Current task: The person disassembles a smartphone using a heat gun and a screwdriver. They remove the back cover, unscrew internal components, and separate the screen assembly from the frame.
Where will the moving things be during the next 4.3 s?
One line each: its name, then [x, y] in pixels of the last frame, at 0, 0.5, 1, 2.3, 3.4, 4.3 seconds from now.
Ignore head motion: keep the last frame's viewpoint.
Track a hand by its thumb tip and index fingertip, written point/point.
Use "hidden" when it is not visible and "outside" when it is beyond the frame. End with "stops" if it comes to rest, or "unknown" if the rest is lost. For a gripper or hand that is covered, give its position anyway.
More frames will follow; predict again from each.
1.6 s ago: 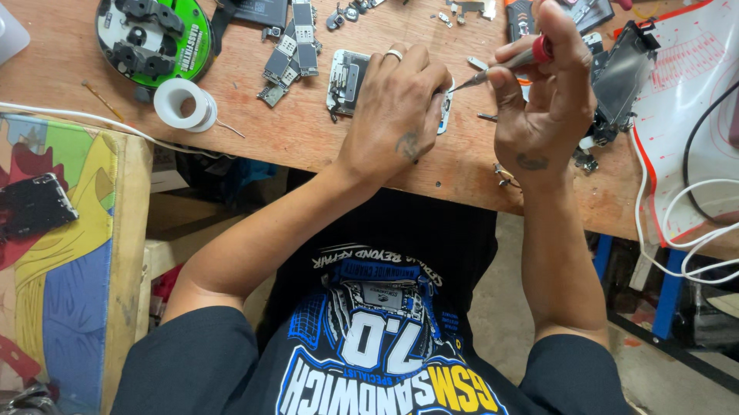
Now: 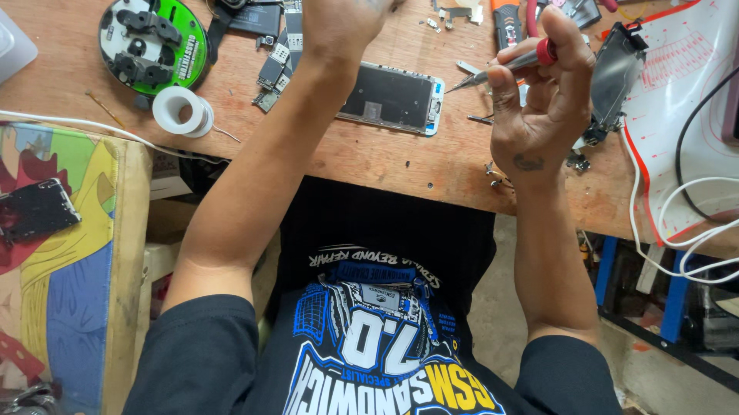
red-capped precision screwdriver: [508, 67] [491, 71] [485, 73] [458, 89] [482, 76] [502, 64]
right hand: [490, 67]/[553, 24] [471, 75]/[531, 22] [461, 75]/[515, 23] [444, 96]/[478, 51] [466, 81]/[509, 32] [496, 63]/[557, 14]

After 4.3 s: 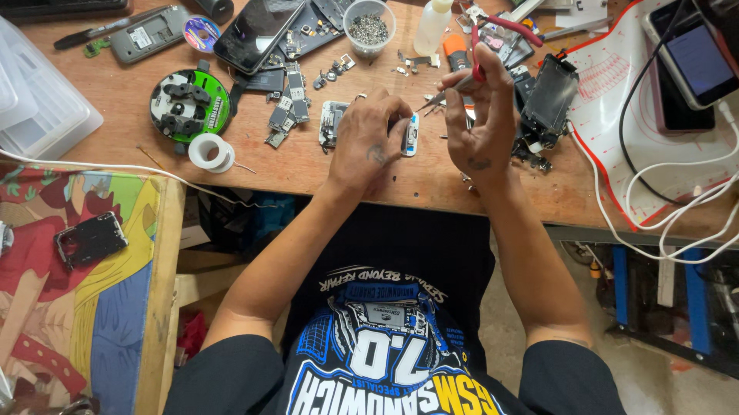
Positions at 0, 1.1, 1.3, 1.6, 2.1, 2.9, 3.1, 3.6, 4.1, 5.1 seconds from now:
red-capped precision screwdriver: [451, 90] [455, 89] [459, 90] [458, 91] [479, 82] [439, 103] [439, 105] [436, 108] [430, 110] [432, 118]
left hand: [410, 121]/[407, 115] [407, 113]/[409, 107] [419, 118]/[411, 117] [410, 113]/[412, 105] [372, 18]/[365, 21] [408, 114]/[411, 107] [408, 112]/[411, 108] [405, 112]/[410, 110] [410, 112]/[411, 108] [401, 110]/[412, 111]
right hand: [449, 91]/[481, 47] [454, 90]/[486, 52] [455, 90]/[487, 48] [457, 89]/[490, 47] [473, 84]/[515, 50] [432, 104]/[460, 61] [429, 105]/[456, 61] [427, 106]/[451, 64] [419, 118]/[433, 79] [428, 114]/[437, 87]

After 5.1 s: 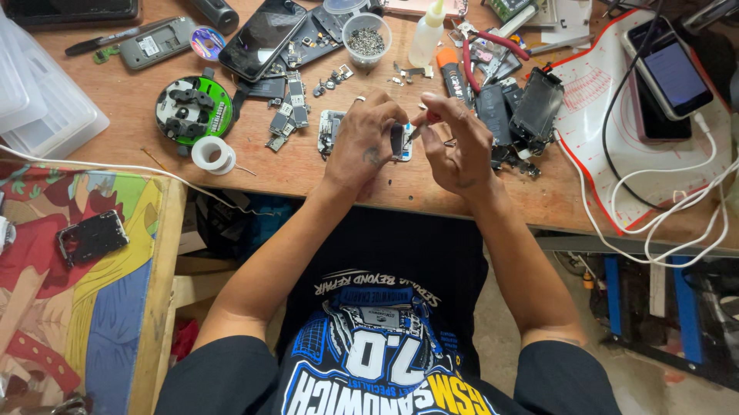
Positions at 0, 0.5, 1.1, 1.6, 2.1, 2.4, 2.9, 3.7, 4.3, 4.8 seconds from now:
red-capped precision screwdriver: [420, 127] [426, 129] [423, 126] [424, 120] [433, 116] [448, 108] [451, 106] [453, 109] [453, 101] [425, 39]
left hand: [393, 121]/[404, 122] [399, 129]/[408, 124] [395, 126]/[405, 124] [395, 131]/[402, 126] [391, 138]/[404, 132] [410, 154]/[407, 143] [411, 152]/[406, 147] [411, 119]/[400, 118] [374, 49]/[379, 41] [388, 163]/[377, 107]
right hand: [417, 123]/[424, 98] [414, 133]/[429, 103] [417, 131]/[433, 91] [410, 129]/[435, 85] [424, 118]/[456, 78] [439, 109]/[477, 70] [440, 109]/[479, 69] [443, 111]/[485, 69] [442, 104]/[485, 59] [417, 55]/outside

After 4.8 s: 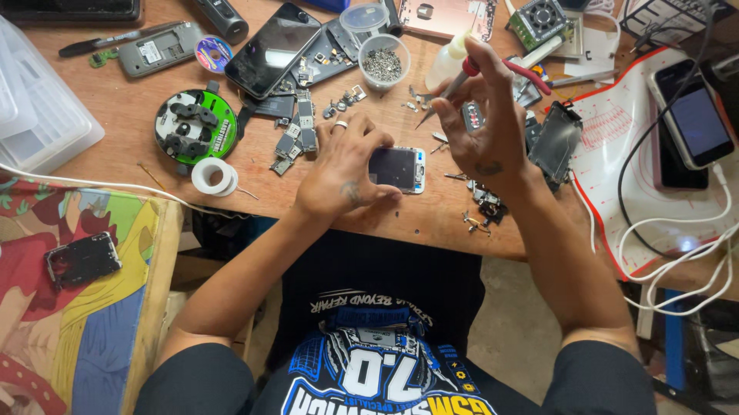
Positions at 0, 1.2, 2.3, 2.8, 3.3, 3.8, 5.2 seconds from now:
white-framed phone screen assembly: [380, 167] [381, 153] [383, 158] [382, 160] [380, 156] [379, 153] [392, 148]
red-capped precision screwdriver: [448, 91] [458, 126] [427, 130] [418, 130] [449, 113] [467, 133] [438, 120]
left hand: [399, 202]/[390, 146] [386, 140]/[378, 130] [393, 149]/[388, 136] [393, 151]/[388, 137] [386, 147]/[383, 134] [383, 144]/[380, 131] [399, 145]/[389, 131]
right hand: [437, 104]/[475, 50] [433, 126]/[433, 116] [409, 129]/[413, 122] [413, 134]/[421, 120] [431, 113]/[435, 114] [462, 138]/[463, 129] [412, 124]/[418, 115]

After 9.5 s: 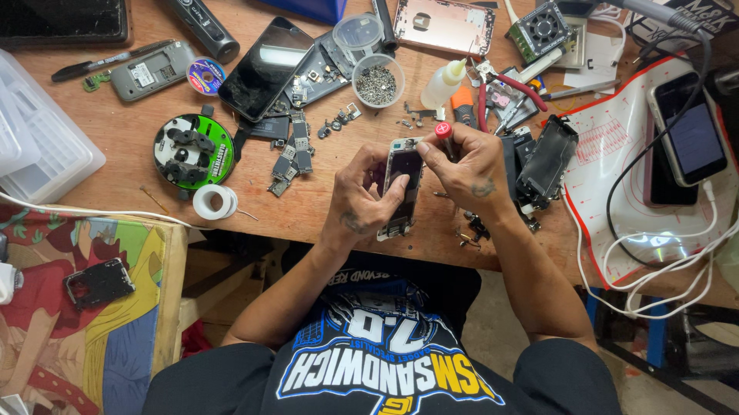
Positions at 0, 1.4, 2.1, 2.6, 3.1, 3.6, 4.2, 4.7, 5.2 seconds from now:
white-framed phone screen assembly: [400, 188] [396, 185] [397, 188] [396, 188] [384, 181] [384, 166] [408, 157] [403, 177] [378, 163]
red-capped precision screwdriver: [448, 141] [431, 148] [435, 137] [439, 133] [446, 135] [429, 151] [466, 120] [459, 125] [471, 126]
left hand: [404, 179]/[396, 162] [397, 172]/[395, 147] [400, 175]/[399, 148] [398, 173]/[397, 147] [380, 162]/[377, 137] [371, 150]/[360, 127] [375, 163]/[372, 133] [383, 177]/[400, 159] [371, 158]/[386, 139]
right hand: [423, 145]/[422, 145] [409, 156]/[413, 138] [414, 141]/[418, 144] [421, 137]/[420, 139] [435, 137]/[435, 130] [412, 166]/[411, 152] [473, 110]/[455, 115] [437, 142]/[441, 114] [491, 116]/[464, 126]

